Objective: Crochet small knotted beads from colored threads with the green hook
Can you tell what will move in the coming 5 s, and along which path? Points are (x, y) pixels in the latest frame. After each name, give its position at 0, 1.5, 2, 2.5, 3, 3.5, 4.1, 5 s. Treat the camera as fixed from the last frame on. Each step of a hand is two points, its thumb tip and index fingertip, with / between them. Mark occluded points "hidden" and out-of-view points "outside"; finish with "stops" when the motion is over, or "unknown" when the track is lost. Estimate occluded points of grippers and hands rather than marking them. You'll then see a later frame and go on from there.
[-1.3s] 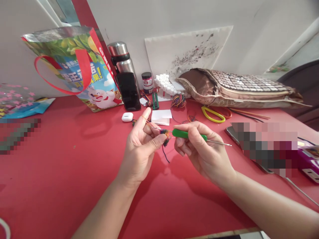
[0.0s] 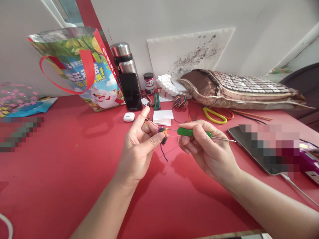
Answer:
green-handled crochet hook: (194, 134) (195, 135) (197, 138) (193, 132) (191, 131) (184, 138) (186, 142) (201, 134)
multicolored crochet piece with working thread: (164, 135) (154, 137) (151, 145) (167, 138) (168, 137) (169, 137) (172, 138) (163, 141)
left hand: (169, 132)/(147, 107) (157, 136)/(154, 108) (152, 143)/(167, 122) (170, 134)/(163, 113) (170, 128)/(159, 112) (173, 133)/(156, 111) (180, 135)/(160, 112) (170, 140)/(168, 117)
right hand: (194, 123)/(184, 129) (193, 125)/(183, 132) (195, 129)/(186, 137) (191, 121)/(182, 128) (188, 120)/(180, 127) (179, 132)/(174, 134) (178, 139)/(172, 135) (194, 122)/(186, 130)

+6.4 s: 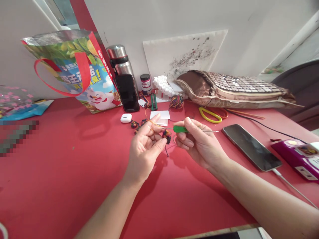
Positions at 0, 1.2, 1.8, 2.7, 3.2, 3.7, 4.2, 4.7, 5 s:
green-handled crochet hook: (187, 129) (186, 131) (182, 132) (182, 134) (180, 142) (184, 139) (193, 137) stops
multicolored crochet piece with working thread: (166, 136) (166, 140) (168, 138) (164, 138) (165, 140) (160, 143) (152, 145) (150, 147) (155, 148)
left hand: (169, 135)/(164, 116) (170, 136)/(160, 117) (176, 139)/(161, 114) (168, 130)/(162, 117) (169, 132)/(158, 114) (165, 136)/(164, 119) (158, 141)/(163, 117) (156, 144)/(169, 119) (160, 144)/(167, 122)
right hand: (184, 118)/(176, 126) (183, 121)/(173, 128) (180, 122)/(172, 128) (176, 129)/(170, 128) (172, 140)/(164, 131) (176, 137)/(169, 132) (185, 130)/(180, 132) (186, 130)/(183, 133) (186, 129)/(183, 132)

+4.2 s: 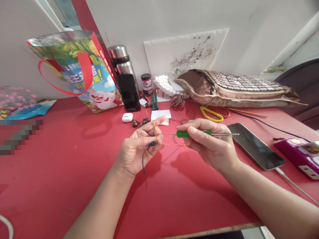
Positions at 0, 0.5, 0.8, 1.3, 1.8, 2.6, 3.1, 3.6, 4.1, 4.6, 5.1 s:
green-handled crochet hook: (194, 134) (196, 134) (196, 132) (184, 132) (182, 139) (190, 131) (193, 133) (187, 129) (185, 136) (189, 130) (194, 130)
multicolored crochet piece with working thread: (153, 143) (150, 145) (155, 146) (163, 138) (165, 138) (152, 139) (146, 142) (168, 137) (163, 138) (154, 139) (151, 143)
left hand: (159, 139)/(164, 115) (156, 142)/(170, 117) (161, 142)/(168, 121) (167, 129)/(163, 114) (169, 128)/(161, 115) (158, 132)/(160, 119) (155, 139)/(165, 119) (169, 132)/(166, 120) (166, 129)/(161, 117) (163, 131)/(160, 118) (158, 137)/(162, 126)
right hand: (185, 127)/(180, 129) (186, 128)/(183, 131) (187, 127)/(184, 130) (180, 124)/(175, 126) (174, 136)/(170, 129) (183, 123)/(176, 127) (186, 124)/(182, 130) (183, 121)/(176, 125) (176, 130)/(170, 131) (184, 123)/(176, 126) (189, 123)/(182, 128)

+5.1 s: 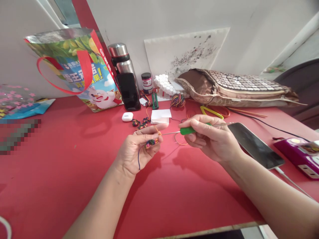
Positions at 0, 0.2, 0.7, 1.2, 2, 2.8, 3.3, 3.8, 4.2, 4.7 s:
green-handled crochet hook: (195, 129) (191, 131) (184, 134) (182, 135) (187, 136) (189, 131) (190, 133) (190, 134) (187, 139) (189, 135)
multicolored crochet piece with working thread: (152, 142) (159, 143) (164, 142) (171, 139) (170, 136) (170, 132) (169, 132) (169, 130) (166, 133) (166, 132)
left hand: (159, 136)/(163, 125) (166, 137)/(167, 126) (173, 134)/(169, 121) (182, 138)/(174, 122) (180, 139)/(172, 122) (176, 136)/(167, 120) (175, 135)/(170, 122) (173, 131)/(167, 121) (173, 131)/(168, 125) (173, 132)/(165, 119)
right hand: (191, 122)/(183, 127) (186, 123)/(178, 129) (179, 128)/(170, 129) (170, 137)/(166, 135) (170, 135)/(173, 132) (173, 129)/(178, 126) (173, 132)/(179, 127) (174, 131)/(179, 130) (170, 135)/(175, 134) (174, 133)/(177, 130)

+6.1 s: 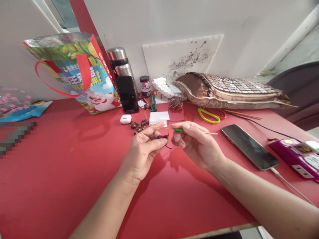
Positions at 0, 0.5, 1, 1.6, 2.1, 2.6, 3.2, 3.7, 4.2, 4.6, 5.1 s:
green-handled crochet hook: (186, 131) (193, 132) (196, 132) (197, 131) (197, 132) (201, 131) (202, 137) (187, 144) (182, 161) (193, 151) (204, 140)
multicolored crochet piece with working thread: (163, 138) (170, 142) (170, 143) (169, 142) (169, 141) (169, 141) (168, 140) (162, 137) (161, 137) (161, 137) (164, 139)
left hand: (170, 139)/(165, 123) (177, 146)/(174, 127) (178, 147)/(174, 127) (178, 147)/(173, 127) (178, 145)/(171, 125) (179, 143)/(170, 145) (181, 140)/(171, 141) (167, 134)/(164, 123) (167, 133)/(162, 119) (165, 134)/(166, 116) (166, 137)/(174, 123)
right hand: (182, 124)/(174, 127) (186, 115)/(182, 133) (190, 114)/(188, 133) (191, 113)/(189, 131) (193, 112)/(189, 131) (194, 112)/(190, 132) (190, 120)/(185, 140) (172, 143)/(166, 140) (165, 148)/(159, 136) (175, 144)/(166, 143) (181, 135)/(180, 147)

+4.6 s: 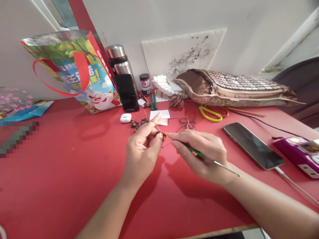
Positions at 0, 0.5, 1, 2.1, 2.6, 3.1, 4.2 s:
green-handled crochet hook: (193, 150) (205, 139) (206, 129) (197, 131) (189, 133) (189, 130) (186, 132)
multicolored crochet piece with working thread: (161, 136) (163, 139) (165, 144) (168, 137) (163, 136) stops
left hand: (165, 133)/(166, 115) (166, 135)/(174, 121) (167, 141)/(173, 123) (172, 139)/(174, 124) (171, 135)/(170, 125) (169, 137)/(171, 128) (168, 132)/(163, 118)
right hand: (175, 143)/(165, 142) (181, 134)/(180, 146) (186, 126)/(188, 135) (184, 126)/(179, 132) (180, 128)/(176, 132) (180, 125)/(175, 131) (181, 123)/(171, 127)

